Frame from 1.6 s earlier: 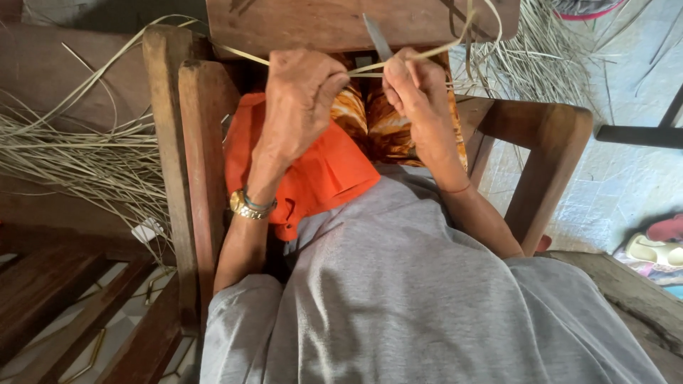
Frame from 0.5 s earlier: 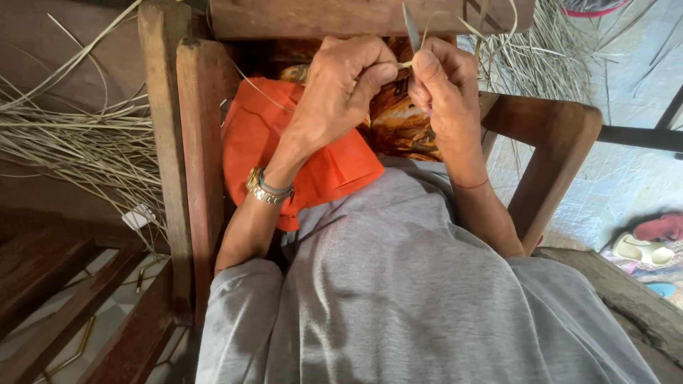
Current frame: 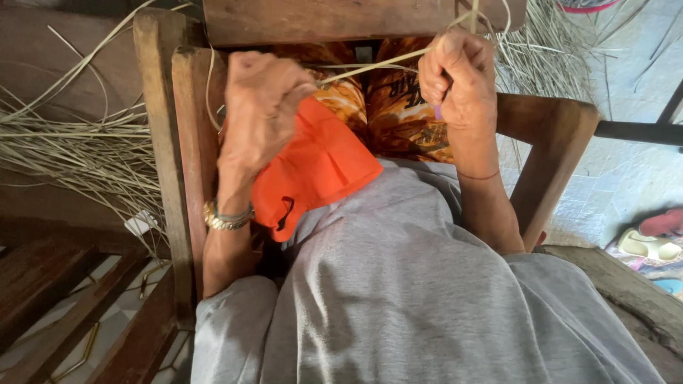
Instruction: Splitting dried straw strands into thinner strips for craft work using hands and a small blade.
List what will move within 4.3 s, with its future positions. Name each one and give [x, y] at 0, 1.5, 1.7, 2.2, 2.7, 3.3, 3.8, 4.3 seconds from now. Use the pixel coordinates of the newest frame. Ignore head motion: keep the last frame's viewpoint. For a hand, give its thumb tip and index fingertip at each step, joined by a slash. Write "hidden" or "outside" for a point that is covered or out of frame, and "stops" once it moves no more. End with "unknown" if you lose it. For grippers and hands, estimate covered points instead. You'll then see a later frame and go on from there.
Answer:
small knife with purple handle: [439, 85] [427, 69] [393, 80] [390, 78] [400, 84] [404, 66] outside hidden
long pale straw strand: [368, 67] [280, 16] [321, 26] [329, 27] [330, 47] [337, 44] outside outside
left hand: [309, 75]/[308, 94] [284, 50]/[290, 48] [328, 50]/[343, 41] [333, 54]/[347, 40] [349, 69]/[351, 74] [322, 13]/[317, 27] [340, 26]/[354, 28] outside
right hand: [445, 40]/[437, 75] [397, 58]/[377, 64] [350, 86]/[345, 91] [351, 85]/[349, 96] [358, 87]/[376, 106] [353, 73]/[379, 98] outside outside

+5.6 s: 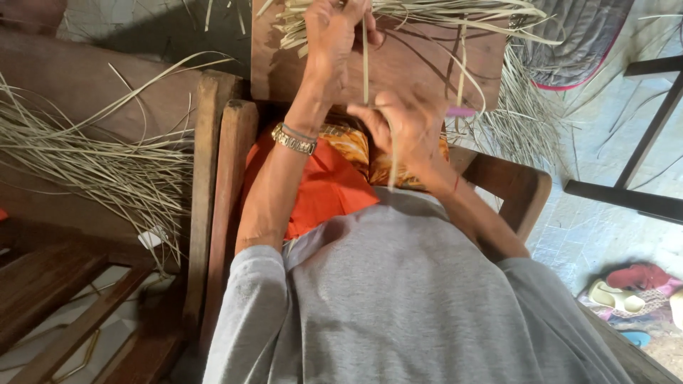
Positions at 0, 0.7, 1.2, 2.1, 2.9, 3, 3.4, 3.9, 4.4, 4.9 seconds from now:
small knife with purple handle: [446, 111] [462, 89] [474, 71] [445, 82] [460, 86] [443, 79] [438, 82] [479, 80] [520, 80] [576, 77]
long pale straw strand: [365, 69] [365, 32] [440, 57] [409, 52] [323, 23] [373, 45] [430, 63] [360, 36] [318, 29] hidden
left hand: outside/[369, 12] outside [408, 73]/[394, 86] [347, 49]/[352, 63] [166, 40]/[117, 21] [267, 52]/[253, 56] [415, 61]/[393, 79] [226, 17]/[219, 49] [82, 7]/[86, 34] [45, 16]/[58, 16]
right hand: [353, 114]/[381, 124] [419, 140]/[418, 160] [479, 31]/[462, 57] [454, 44]/[445, 79] [487, 34]/[467, 68] [458, 41]/[444, 76] [445, 60]/[435, 91] [500, 34]/[479, 68] [556, 31]/[530, 62] [647, 23]/[618, 67]

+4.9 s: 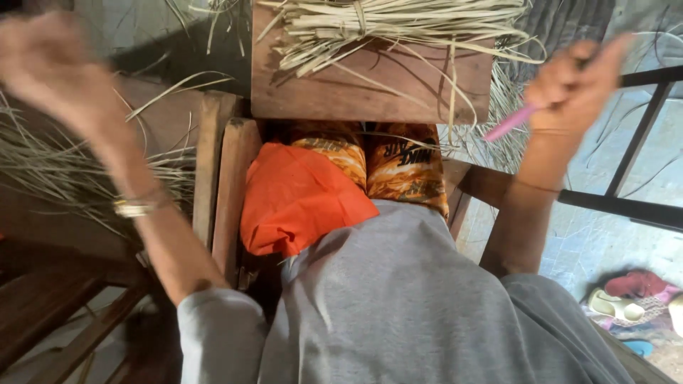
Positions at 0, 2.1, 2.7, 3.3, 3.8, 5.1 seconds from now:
small knife with purple handle: [560, 85] [561, 29] [524, 65] [498, 148] [503, 161] [452, 167]
long pale straw strand: hidden hidden hidden [434, 145] [476, 154] [427, 143]
left hand: [58, 37]/[70, 37] [261, 7]/outside [374, 80]/[375, 62] [386, 151]/[395, 148] [447, 167]/[449, 173] [414, 158]/[413, 156]
right hand: [622, 34]/[598, 75] outside [507, 33]/[489, 58] [478, 137]/[469, 147] [477, 149]/[466, 156] [448, 169]/[451, 185]

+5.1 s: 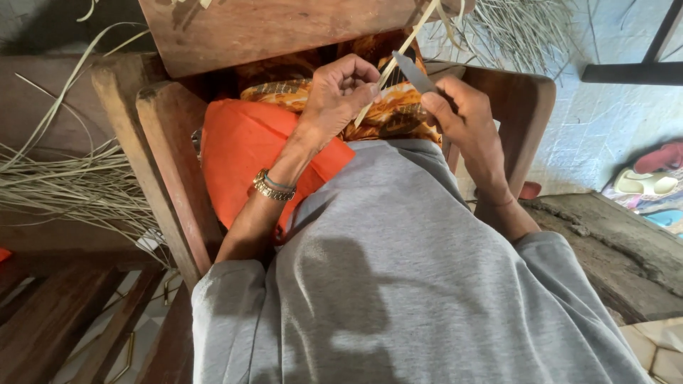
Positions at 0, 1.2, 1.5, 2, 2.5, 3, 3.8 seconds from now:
small knife with purple handle: [429, 91] [414, 82] [435, 110] [465, 101] [557, 62] [466, 87] [524, 59]
long pale straw strand: [393, 64] [427, 84] [418, 95] [421, 90] [431, 74] [454, 74] [412, 48]
left hand: [381, 88]/[378, 86] [393, 97]/[395, 101] [415, 93]/[406, 106] [389, 89]/[371, 108] [312, 91]/[307, 96] [461, 89]/[445, 95] [304, 74]/[305, 90]
right hand: [424, 95]/[431, 115] [403, 85]/[428, 110] [427, 86]/[442, 120] [462, 83]/[472, 117] [576, 43]/[553, 93] [465, 71]/[465, 108] [529, 54]/[518, 98]

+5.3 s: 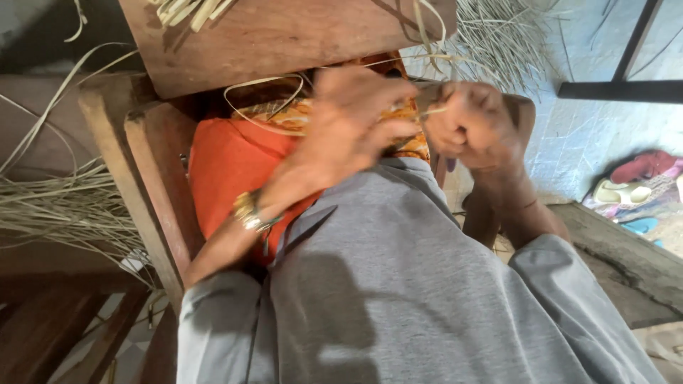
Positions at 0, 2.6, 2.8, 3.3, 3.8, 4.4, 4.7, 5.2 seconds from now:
small knife with purple handle: [455, 123] hidden hidden [583, 3] [404, 113] [403, 102] [400, 92] [393, 119]
long pale straw strand: [427, 112] [393, 52] [324, 37] [383, 80] [357, 81] [393, 107] [385, 105] [401, 112]
left hand: [409, 126]/[405, 97] [306, 87]/[300, 89] [315, 80]/[317, 82] [329, 104]/[335, 108] [333, 83]/[335, 89] [368, 121]/[372, 119] [373, 122]/[383, 125] [384, 132]/[394, 137]
right hand: [445, 104]/[463, 133] outside [506, 30]/[491, 20] outside/[535, 11] [394, 116]/[402, 134] [387, 119]/[393, 117] [391, 100]/[393, 112] [383, 129]/[408, 153]

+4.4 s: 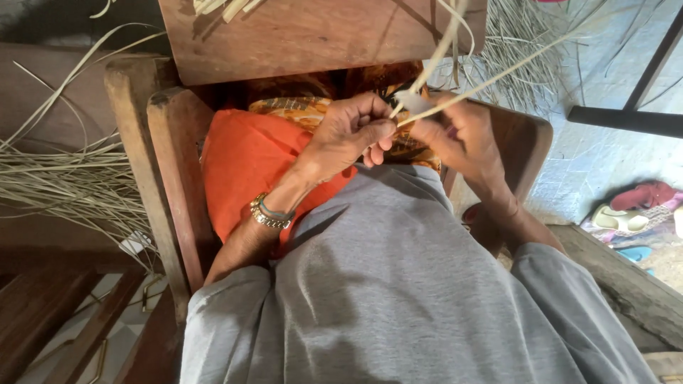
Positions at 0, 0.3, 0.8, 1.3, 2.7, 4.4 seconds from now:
small knife with purple handle: [429, 111] [426, 101] [419, 128] [473, 133] [496, 105] [538, 105]
long pale straw strand: [418, 115] [411, 112] [427, 121] [422, 146] [416, 107] [466, 92]
left hand: [392, 126]/[396, 125] [396, 128]/[406, 132] [408, 139]/[418, 145] [368, 146]/[371, 161] [344, 106]/[334, 123] [266, 33]/[238, 33]
right hand: [412, 127]/[417, 125] [418, 108]/[417, 120] [408, 137]/[429, 162] [486, 131]/[473, 168] [513, 95]/[491, 135] [563, 102]/[524, 142]

